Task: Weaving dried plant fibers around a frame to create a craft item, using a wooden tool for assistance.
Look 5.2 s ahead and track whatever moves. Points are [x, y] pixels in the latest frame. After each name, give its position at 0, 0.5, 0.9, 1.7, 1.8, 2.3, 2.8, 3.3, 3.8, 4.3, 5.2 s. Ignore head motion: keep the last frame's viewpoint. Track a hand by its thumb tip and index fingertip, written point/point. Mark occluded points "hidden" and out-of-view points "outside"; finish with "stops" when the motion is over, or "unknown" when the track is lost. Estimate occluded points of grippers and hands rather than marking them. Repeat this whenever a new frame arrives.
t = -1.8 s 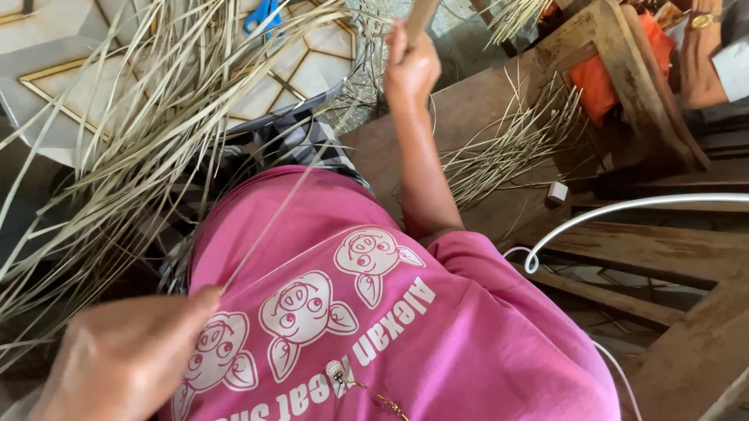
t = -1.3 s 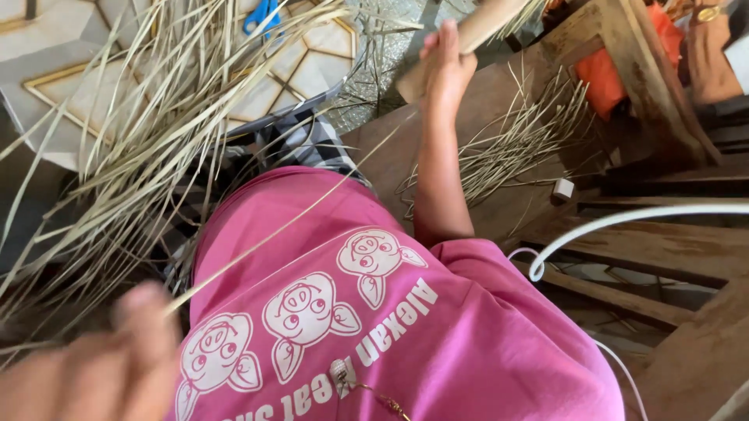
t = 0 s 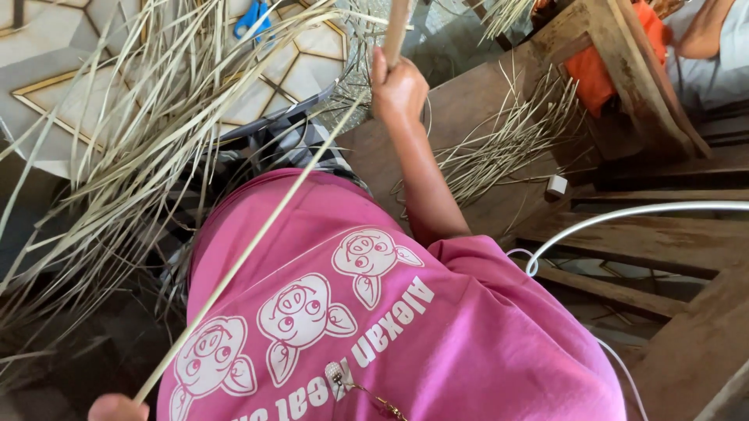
flat wooden tool: [394, 41] [364, 89] [283, 115] [431, 77] [430, 75] [381, 70] [447, 47] [314, 106] [389, 90] [386, 73] [391, 71]
long dried fiber strip: [269, 222] [285, 197] [282, 200] [155, 239] [225, 168] [285, 161] [292, 167] [297, 173] [284, 145] [301, 131] [231, 153]
left hand: [111, 387]/[108, 385] [245, 253]/[251, 257] [262, 237]/[259, 257] [81, 375]/[92, 332] [187, 300]/[184, 258] [259, 200]/[247, 214] unknown
right hand: [376, 50]/[377, 79] [347, 111]/[335, 124] [273, 149]/[295, 162] [416, 74]/[406, 98] [411, 73]/[380, 99] [347, 69]/[346, 105] [431, 53]/[419, 73] [296, 124]/[302, 159] [381, 93]/[385, 114] [362, 72]/[335, 86] [378, 72]/[380, 100]

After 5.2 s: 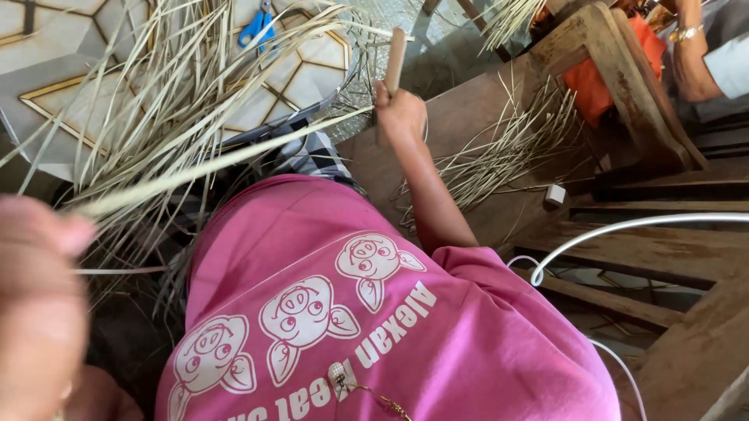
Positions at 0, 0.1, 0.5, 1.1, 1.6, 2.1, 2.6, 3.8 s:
flat wooden tool: [392, 80] [400, 75] [335, 113] [299, 163] [396, 83] [400, 52] [287, 219] [429, 147]
long dried fiber strip: [234, 158] [163, 122] [303, 163] [285, 170] [241, 107] [223, 137] [202, 170] [175, 198]
left hand: [70, 201]/[116, 245] [87, 182]/[127, 209] [276, 155]/[272, 163] [267, 162]/[279, 162] [74, 136]/[103, 128] [148, 154]/[178, 145] [162, 107]/[196, 86] outside
right hand: [380, 81]/[381, 108] [390, 79]/[391, 104] [323, 156]/[306, 153] [309, 160]/[303, 161] [382, 105]/[372, 96] [385, 68]/[383, 66] [281, 199]/[276, 196] [421, 175]/[416, 176]

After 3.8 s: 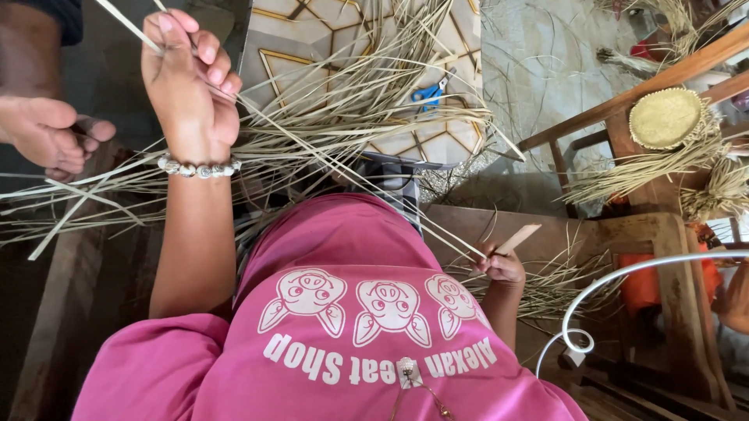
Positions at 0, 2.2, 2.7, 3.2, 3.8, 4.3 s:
flat wooden tool: [510, 243] [541, 303] [504, 286] [480, 282] [486, 247] [514, 246]
long dried fiber strip: [334, 167] [614, 324] hidden hidden hidden hidden
right hand: [491, 261]/[486, 260] [552, 301]/[545, 290] [486, 280]/[485, 282] [468, 281]/[465, 284] [484, 259]/[481, 256] [496, 255]/[499, 249]

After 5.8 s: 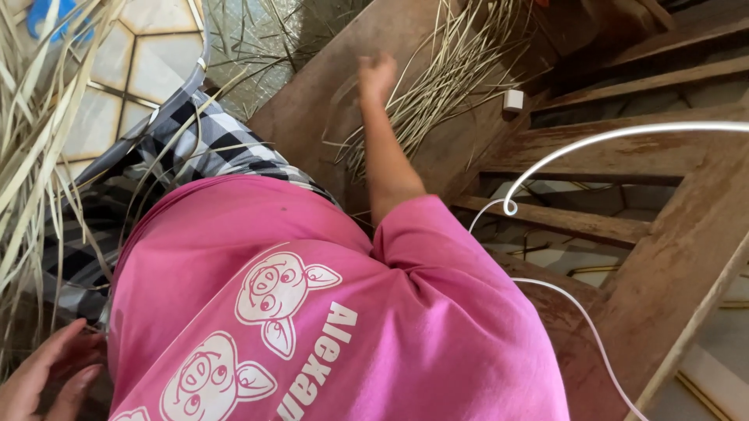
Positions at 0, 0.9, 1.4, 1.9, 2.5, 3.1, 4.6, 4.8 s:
flat wooden tool: [366, 68] [450, 96] [376, 109] [423, 129] [398, 109] [321, 149] [322, 99] [306, 112]
long dried fiber strip: hidden hidden hidden hidden hidden hidden [321, 134] [366, 100]
left hand: [95, 368]/[83, 322] [100, 366]/[87, 318] [98, 369]/[85, 322] [102, 365]/[94, 319] [107, 356]/[101, 313] [108, 354]/[102, 311] [304, 152]/[290, 151] [318, 142]/[312, 142]
right hand: [370, 65]/[375, 56] [431, 93]/[430, 97] [374, 138]/[367, 131] [429, 154]/[427, 156] [402, 137]/[399, 136] [344, 157]/[342, 153] [326, 144]/[320, 118] [321, 149]/[315, 124]

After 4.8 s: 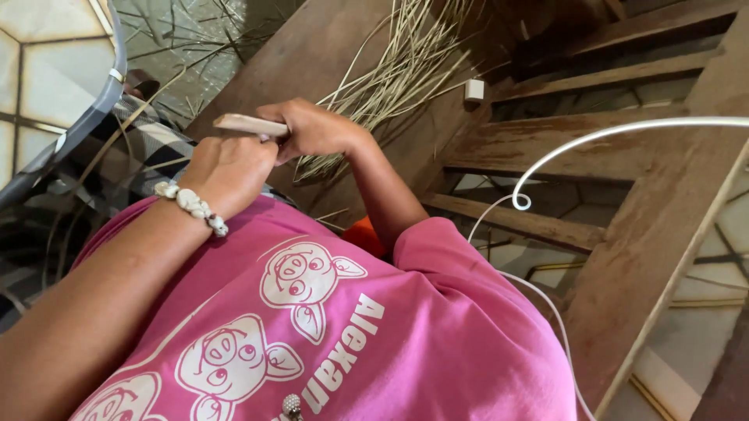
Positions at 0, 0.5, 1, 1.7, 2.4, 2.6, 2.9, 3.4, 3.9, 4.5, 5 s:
flat wooden tool: [255, 125] [338, 67] [439, 33] [368, 69] [446, 65] [460, 65] [461, 64] [448, 49] [213, 92] [218, 122] [228, 139]
long dried fiber strip: [322, 108] [256, 185] [162, 91] [251, 159] [301, 104] [375, 139] [386, 120] hidden hidden hidden hidden
long dried fiber strip: hidden hidden hidden hidden hidden hidden hidden hidden [315, 88] [302, 91] [220, 154]
left hand: [272, 156]/[265, 155] [146, 282]/[143, 307] [68, 196]/[66, 190] [214, 172]/[218, 173] [150, 166]/[151, 170] [180, 184]/[175, 164] [185, 188]/[185, 172] [185, 189]/[186, 174] [178, 196]/[181, 180] [198, 165]/[197, 151] [171, 179]/[167, 189]
right hand: [275, 164]/[266, 138] [351, 93]/[338, 88] [422, 50]/[415, 40] [343, 59]/[341, 68] [433, 35]/[427, 36] [447, 35]/[441, 42] [441, 69]/[441, 69] [431, 63]/[447, 61] [229, 115]/[232, 98] [228, 130]/[234, 127] [241, 150]/[249, 141]

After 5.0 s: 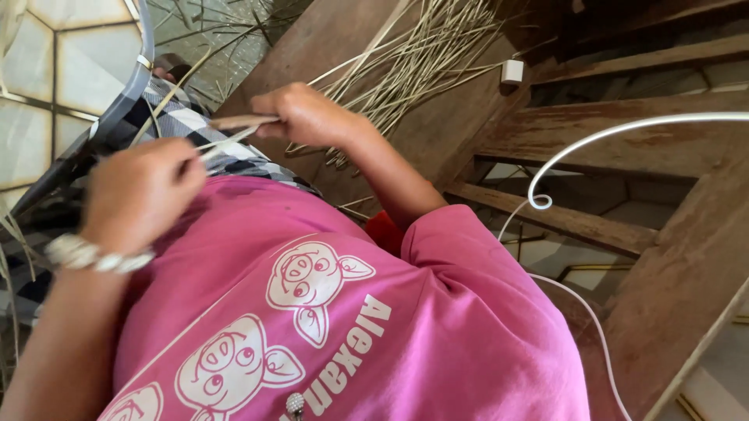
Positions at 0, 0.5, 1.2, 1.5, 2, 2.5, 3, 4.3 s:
flat wooden tool: [248, 120] [399, 12] [488, 12] [520, 12] [483, 20] [349, 60] [298, 136] [337, 66]
long dried fiber strip: [240, 136] [236, 111] [376, 47] [391, 82] hidden hidden hidden hidden
left hand: [191, 161]/[187, 171] [95, 225]/[109, 216] [144, 239]/[159, 226] [143, 241]/[159, 228] [138, 234]/[159, 228] [143, 233]/[161, 226] [131, 238]/[152, 232] [115, 242]/[132, 233]
right hand: [261, 132]/[269, 123] [392, 31]/[389, 31] [504, 26]/outside [510, 10]/[519, 26] [497, 30]/outside [370, 73]/[360, 72] [297, 143]/[296, 137] [335, 67]/[329, 50]

